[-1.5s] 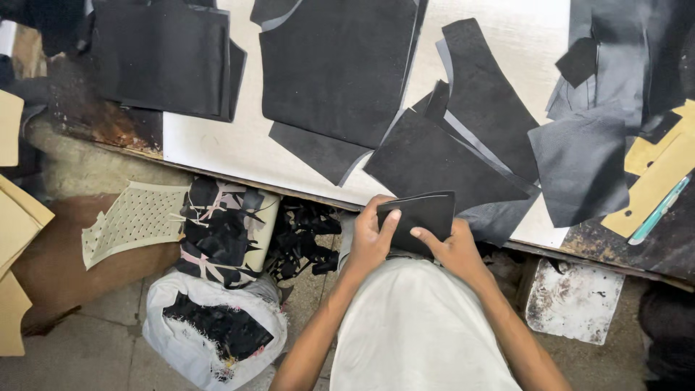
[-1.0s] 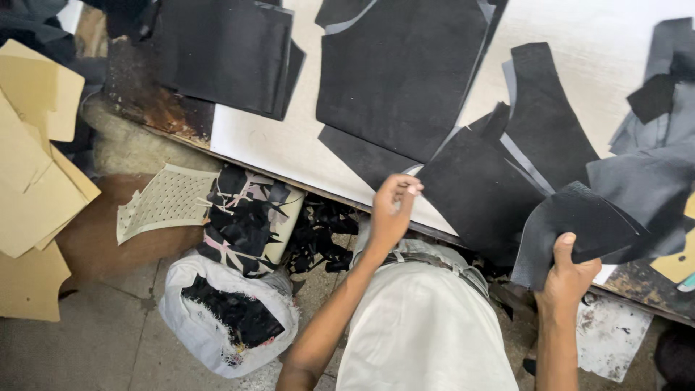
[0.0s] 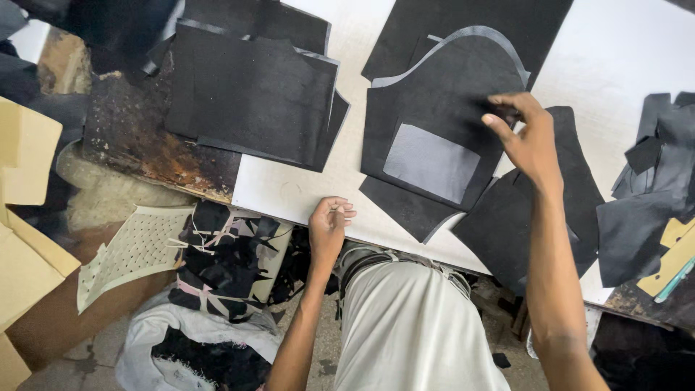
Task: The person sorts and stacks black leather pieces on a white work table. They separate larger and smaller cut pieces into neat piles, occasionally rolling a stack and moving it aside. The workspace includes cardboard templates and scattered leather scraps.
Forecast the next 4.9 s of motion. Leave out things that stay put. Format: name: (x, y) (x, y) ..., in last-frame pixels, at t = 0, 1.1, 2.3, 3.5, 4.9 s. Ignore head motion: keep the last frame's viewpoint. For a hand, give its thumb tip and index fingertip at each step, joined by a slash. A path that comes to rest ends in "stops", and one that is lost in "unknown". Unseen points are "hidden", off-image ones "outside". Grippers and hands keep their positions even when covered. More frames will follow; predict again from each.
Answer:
wide black leather panels: (500, 228) (529, 243) outside (633, 306) (449, 147)
left hand: (342, 209)/(347, 202) (533, 294)/(529, 290) (581, 301)/(571, 299) (643, 358)/(668, 351) (294, 155)/(284, 138)
right hand: (482, 117)/(489, 101) (549, 271)/(544, 263) outside (665, 325)/(640, 315) (502, 162)/(504, 153)

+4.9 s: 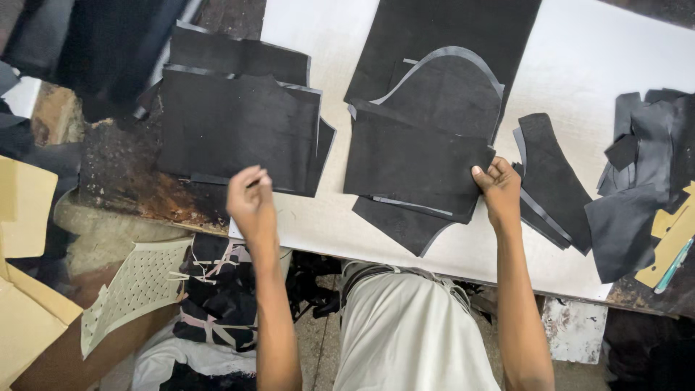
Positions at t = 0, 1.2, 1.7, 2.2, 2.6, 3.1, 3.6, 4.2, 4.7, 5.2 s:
stack of large black leather panels: (241, 125) (241, 125) (252, 138) (313, 153) (406, 158) (420, 103) stops
curved black leather pieces: (554, 179) (554, 179) (554, 179) (554, 179) (554, 179) (552, 172) (589, 151) (692, 202) (425, 158) (424, 136)
stack of narrow black leather panels: (538, 220) (538, 220) (538, 220) (538, 220) (538, 220) (538, 220) (565, 206) (529, 279) (472, 293) (440, 192)
left hand: (267, 178)/(256, 163) (254, 185)/(250, 186) (251, 182)/(237, 170) (275, 193)/(250, 170) (364, 197)/(335, 173) (461, 247)/(458, 230) (516, 199)/(491, 186) (503, 286)/(496, 281) (452, 305)/(452, 282) (404, 195)/(400, 183)
right hand: (473, 166)/(476, 157) (402, 211)/(408, 177) (332, 153)/(317, 161) (380, 180)/(392, 174) (492, 199)/(512, 180) (542, 217)/(558, 193) (598, 182)/(599, 184) (667, 216)/outside (444, 211)/(440, 187) (464, 201)/(464, 191)

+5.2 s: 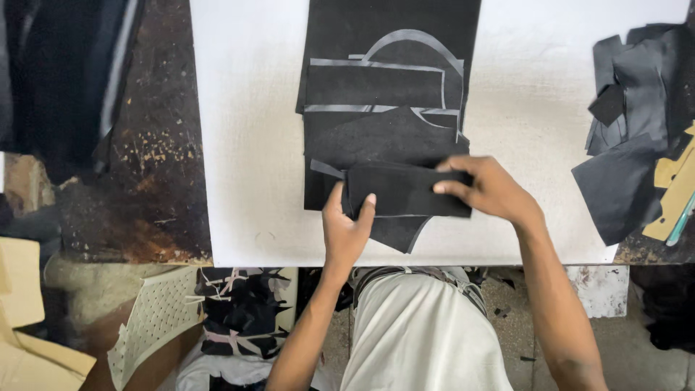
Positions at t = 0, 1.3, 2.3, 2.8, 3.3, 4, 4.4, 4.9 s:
stack of narrow black leather panels: (407, 190) (375, 162) hidden hidden hidden hidden hidden hidden
shiny grey-black leather square: (619, 190) (619, 190) (391, 158) stops
short glossy leather strips: hidden hidden hidden hidden (663, 109) (544, 160) (550, 181) (567, 166)
left hand: (372, 199)/(366, 187) (417, 206)/(415, 161) (350, 243)/(341, 231) (416, 234)/(420, 229) (460, 239)/(465, 235) (486, 229)/(488, 228) (530, 202)/(509, 179) (541, 168)/(542, 140)
right hand: (438, 192)/(438, 180) (548, 193)/(564, 173) (389, 201)/(379, 176) (550, 172)/(562, 153) (611, 129)/(664, 93) (535, 194)/(557, 165) (638, 103)/(679, 73) (647, 72)/(682, 49)

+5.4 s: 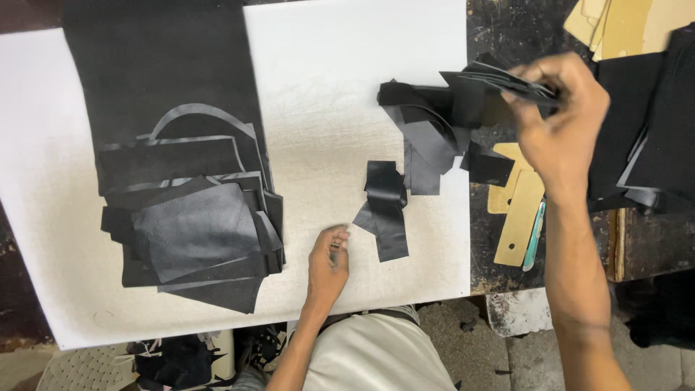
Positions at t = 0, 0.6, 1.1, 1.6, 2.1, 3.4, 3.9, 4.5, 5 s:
bundle of black leather strips: (502, 87) (401, 189) (404, 185) (400, 197) (400, 197) (400, 197) (410, 189) stops
tapered leather strips: hidden hidden (415, 185) (443, 188) (377, 299) (321, 248) (332, 267) stops
small shaped leather strips: hidden hidden hidden hidden hidden (430, 238) (495, 247) (380, 370) (342, 355)
left hand: (344, 246)/(347, 229) (337, 261)/(344, 253) (385, 237)/(382, 205) (362, 244)/(381, 235) (372, 303)/(369, 297) (358, 254)/(363, 239) (394, 241)/(399, 231) (382, 382)/(392, 379) (345, 342)/(343, 335)
right hand: (518, 89)/(530, 87) (406, 253)/(409, 227) (422, 214)/(423, 201) (464, 204)/(470, 214) (392, 292)/(381, 276) (447, 233)/(450, 227) (523, 256)/(535, 241) (417, 342)/(410, 322) (372, 369)/(369, 335)

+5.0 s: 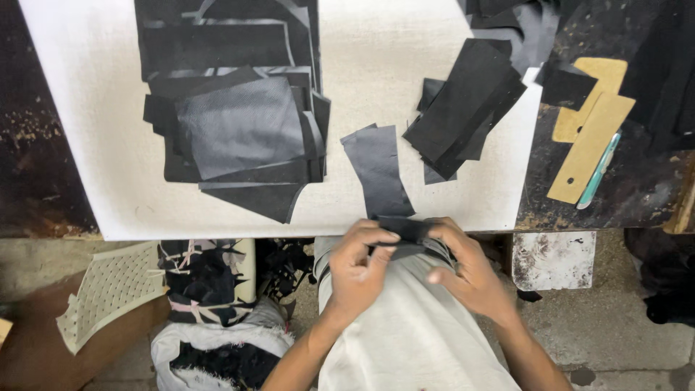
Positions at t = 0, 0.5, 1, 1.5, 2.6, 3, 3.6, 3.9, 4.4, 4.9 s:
small shaped leather strips: (402, 236) (379, 162) (378, 152) stops
bunch of small black leather tabs: hidden hidden hidden hidden outside (404, 1) (498, 166) (448, 137) (411, 137) (405, 186)
left hand: (392, 241)/(392, 233) (379, 175)/(361, 143) (380, 173)/(367, 148) (380, 173)/(367, 150) (375, 173)/(364, 151) (374, 117)/(377, 105) outside (444, 131)/(460, 99) (422, 136)/(424, 124) (396, 167)/(401, 166)
right hand: (418, 270)/(418, 238) (513, 95)/(533, 67) outside outside outside outside (522, 149)/(512, 143) (476, 133)/(477, 129) (489, 57)/(492, 46) outside

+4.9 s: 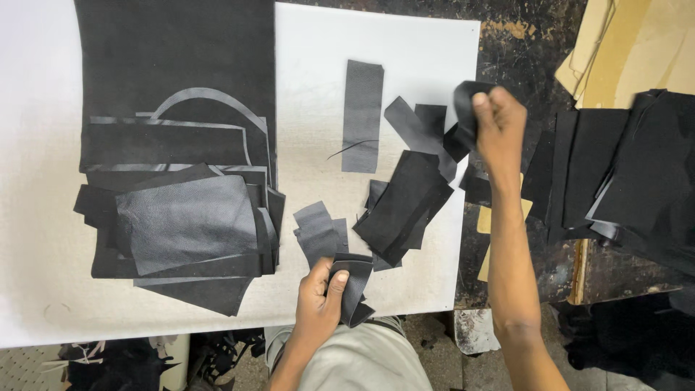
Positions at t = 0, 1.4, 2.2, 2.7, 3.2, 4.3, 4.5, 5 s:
small shaped leather strips: (320, 236) (320, 236) (320, 236) (320, 236) (320, 236) (320, 236) (320, 236) (309, 227)
bunch of small black leather tabs: (353, 282) (374, 296) (381, 328) (385, 325) (370, 362) (331, 281) (338, 257) (346, 252)
long black leather strip: (467, 117) (478, 128) (466, 117) stops
small black leather tab: (478, 187) (478, 187) (478, 187) (480, 186) (478, 225) hidden hidden hidden
left hand: (345, 271)/(349, 267) (369, 318)/(372, 313) (361, 349)/(368, 342) (367, 343)/(371, 337) (350, 367)/(352, 350) (276, 301)/(267, 282) (211, 311)/(200, 296) (184, 287)/(186, 274)
right hand: (471, 98)/(471, 115) (437, 175)/(439, 164) (489, 81)/(501, 79) (479, 191)/(486, 172) (490, 226)/(502, 231) (327, 285)/(341, 268) (325, 274)/(362, 255) (327, 267)/(350, 252)

